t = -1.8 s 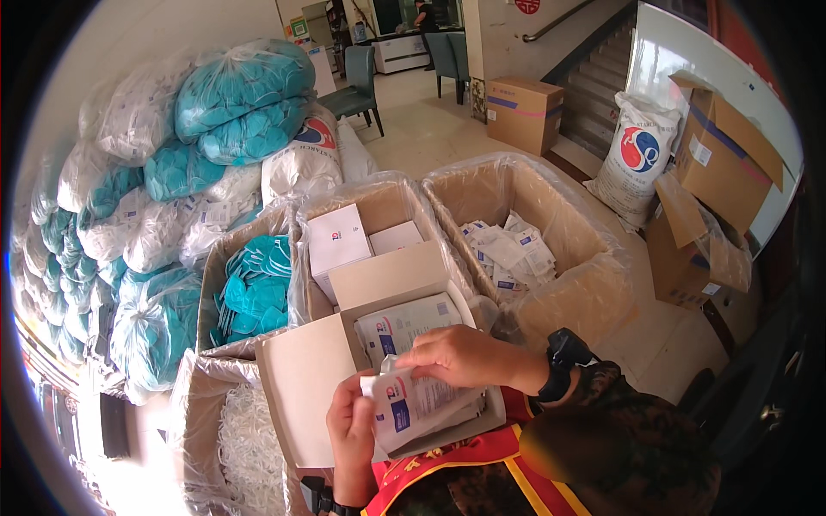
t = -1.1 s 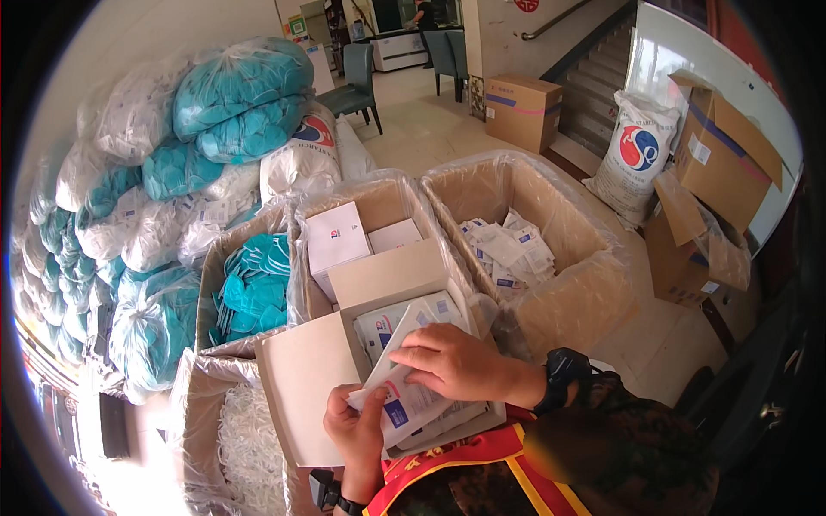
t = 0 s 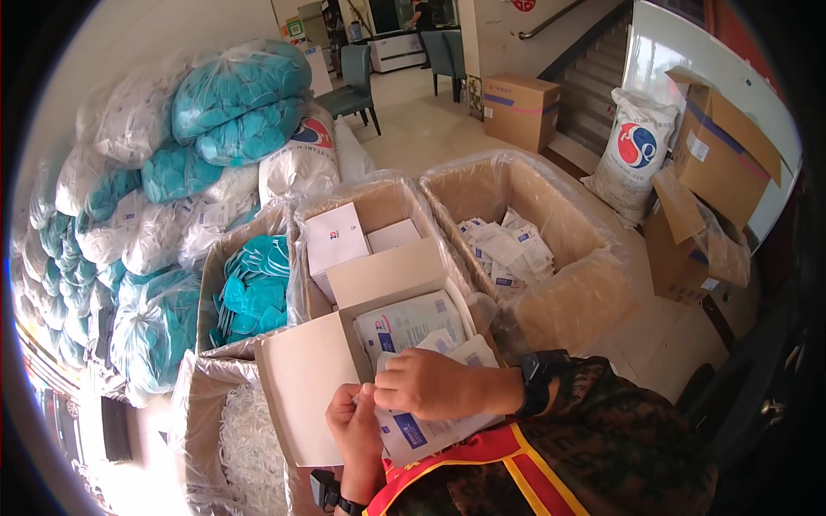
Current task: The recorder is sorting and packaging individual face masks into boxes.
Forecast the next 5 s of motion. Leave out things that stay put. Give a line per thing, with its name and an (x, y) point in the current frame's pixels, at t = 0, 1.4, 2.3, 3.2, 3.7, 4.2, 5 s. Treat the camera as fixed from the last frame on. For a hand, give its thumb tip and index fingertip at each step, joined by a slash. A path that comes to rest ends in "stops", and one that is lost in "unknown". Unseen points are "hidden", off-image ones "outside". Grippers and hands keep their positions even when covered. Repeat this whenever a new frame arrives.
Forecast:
white printed mask wrappers: (429, 419) (420, 413) (400, 417) (424, 429) (511, 311) (502, 229) (498, 262)
bunch of teal face masks: hidden hidden hidden hidden (341, 376) (374, 352) (374, 378)
left hand: (366, 386)/(372, 398) (380, 391)/(380, 394) (337, 375)/(331, 374) (417, 442)/(408, 420) (320, 399)/(309, 390) (363, 381)/(346, 375) (298, 383)/(326, 374)
right hand: (394, 402)/(386, 397) (404, 403)/(413, 388) (442, 441)/(430, 434) (415, 418)/(402, 406) (550, 304)/(552, 301) (505, 260)/(496, 242) (409, 370)/(415, 360)

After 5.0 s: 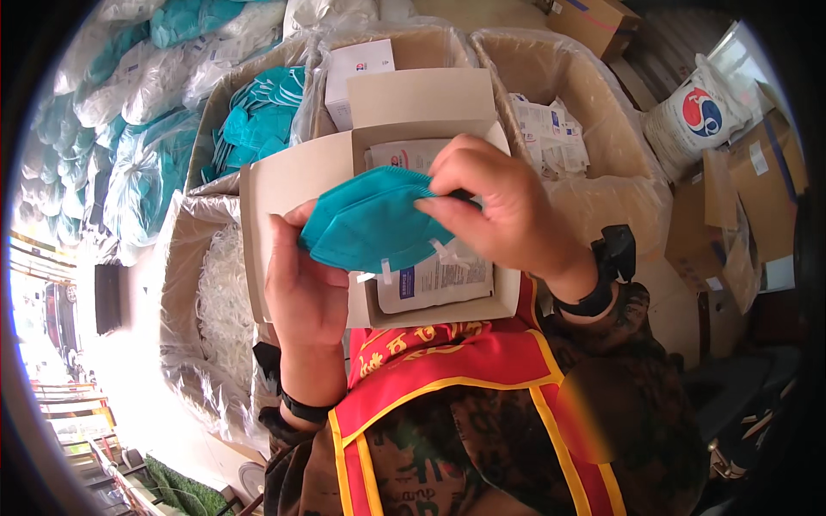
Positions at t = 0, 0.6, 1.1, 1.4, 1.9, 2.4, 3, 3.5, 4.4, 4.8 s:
bunch of teal face masks: (379, 221) (228, 349) (322, 324) (363, 317) (409, 303) (409, 313) (390, 306) (401, 320) (381, 337) (391, 342)
white printed mask wrappers: (435, 276) (428, 266) (431, 259) (416, 261) (443, 256) (467, 220) (448, 263) (446, 281) (450, 277) (435, 293)
left hand: (276, 216)/(315, 207) (128, 301)/(162, 323) (274, 245)/(285, 258) (389, 259)/(381, 224) (404, 229)/(397, 236) (387, 213)/(387, 231) (397, 238)/(394, 234) (395, 233)/(397, 237) (400, 294)/(411, 251) (418, 284)/(424, 251)
right hand: (431, 218)/(443, 205) (425, 251)/(423, 235) (427, 236)/(434, 229) (437, 245)/(443, 237) (429, 236)/(442, 226) (437, 297)/(439, 289) (457, 246)/(453, 231) (434, 256)/(440, 249) (449, 240)/(459, 230) (436, 285)/(442, 273)

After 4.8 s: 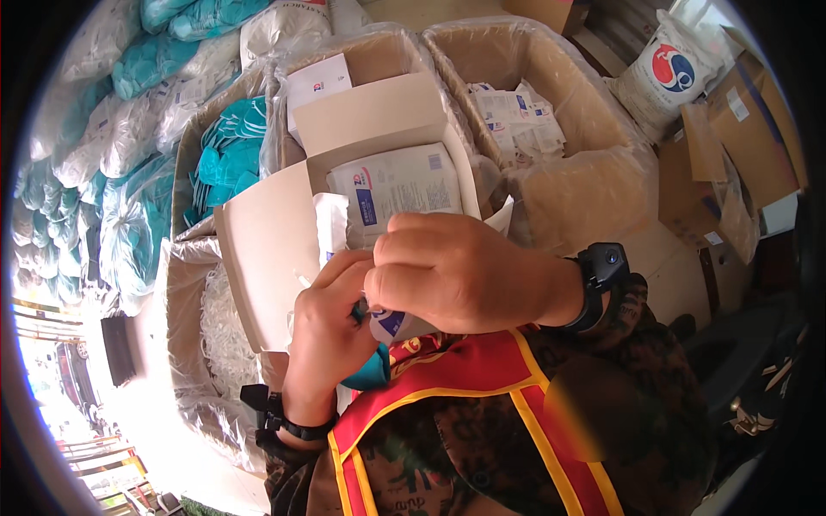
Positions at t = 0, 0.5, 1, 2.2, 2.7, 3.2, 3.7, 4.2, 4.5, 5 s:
bunch of teal face masks: (369, 364) (330, 252) (324, 225) (331, 303) (240, 375) (286, 363) (334, 345) (373, 322) (378, 333) (367, 336)
white printed mask wrappers: (407, 310) (472, 221) (522, 84) (514, 121) stops
white printed mask wrappers: hidden (418, 268) (418, 268) (418, 268) (418, 268) (414, 266) (388, 278) (403, 260) (410, 276) (381, 249)
left hand: (387, 304)/(386, 272) (294, 285)/(284, 273) (303, 251)/(289, 251) (256, 254)/(299, 267) (139, 343)/(172, 359) (209, 307)/(224, 330) (341, 281)/(323, 253) (360, 252)/(357, 256) (363, 250)/(367, 262) (313, 215)/(325, 230)
right hand: (395, 307)/(397, 295) (539, 196)/(540, 189) (558, 81)/(552, 64) (361, 323)/(367, 312) (409, 257)/(404, 237) (404, 253)/(395, 238) (400, 248)/(396, 240) (399, 251)/(404, 235) (390, 259)/(392, 253) (461, 439)/(452, 432)

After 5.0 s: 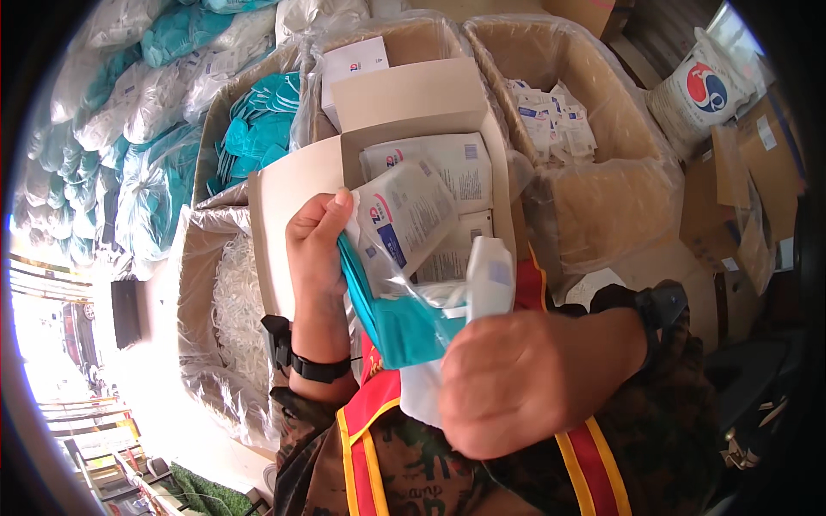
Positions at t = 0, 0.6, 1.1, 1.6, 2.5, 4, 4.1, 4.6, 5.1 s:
bunch of teal face masks: (387, 320) (397, 328) (373, 318) (387, 331) (385, 348) (391, 326) (392, 321) (358, 220) (378, 195)
white printed mask wrappers: (413, 232) (439, 289) (443, 287) (434, 292) (456, 289) (423, 260) (428, 262) (522, 192) (534, 113)
left hand: (344, 192)/(354, 208) (381, 241)/(383, 250) (385, 250)/(384, 241) (378, 255)/(377, 254) (399, 300)/(396, 246) (391, 278)/(380, 253) (393, 278)/(383, 253) (321, 246)/(314, 239) (348, 222)/(336, 228)
right hand: (479, 433)/(472, 425) (422, 261)/(419, 255) (426, 251)/(421, 242) (424, 277)/(425, 270) (428, 247)/(420, 246) (500, 243)/(489, 228) (512, 242)/(492, 231) (582, 187)/(580, 164) (560, 124)/(557, 89)

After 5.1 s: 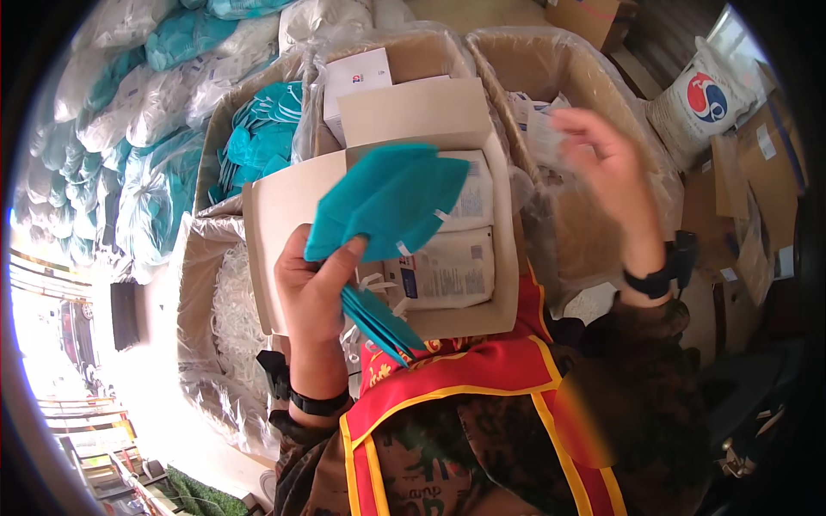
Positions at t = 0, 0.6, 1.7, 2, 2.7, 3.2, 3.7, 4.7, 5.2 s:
bunch of teal face masks: (385, 213) (379, 249) (332, 241) (346, 160) (385, 135) (418, 93) (368, 135) (253, 154) (231, 183)
left hand: (354, 239)/(342, 244) (322, 235)/(335, 218) (251, 180)/(267, 197) (303, 242)/(274, 131) (348, 230)/(352, 209) (309, 232)/(303, 206) (300, 275)/(256, 163) (239, 224)/(270, 173) (228, 255)/(275, 205)
right hand: (566, 145)/(565, 111) (474, 226)/(474, 213) (388, 275)/(356, 214) (427, 193)/(413, 101) (434, 154)/(409, 94) (473, 100)/(449, 45) (430, 146)/(401, 83) (404, 253)/(397, 248) (413, 274)/(411, 268)

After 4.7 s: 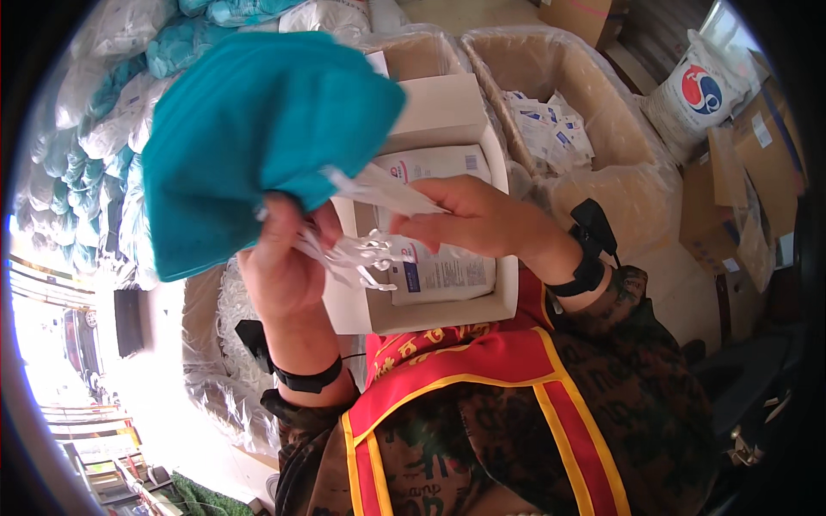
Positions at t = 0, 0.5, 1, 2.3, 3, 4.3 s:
bunch of teal face masks: (265, 144) (242, 172) (433, 318) (438, 314) (440, 315) (353, 313)
left hand: (251, 207)/(280, 163) (239, 237)/(286, 188) (398, 316)/(417, 286) (382, 321)/(397, 288) (389, 315)/(398, 289) (342, 338)/(341, 296)
right hand: (407, 236)/(400, 235) (416, 261)/(414, 256) (441, 230)/(438, 220) (437, 278)/(435, 264) (472, 272)/(466, 263) (539, 195)/(546, 218)

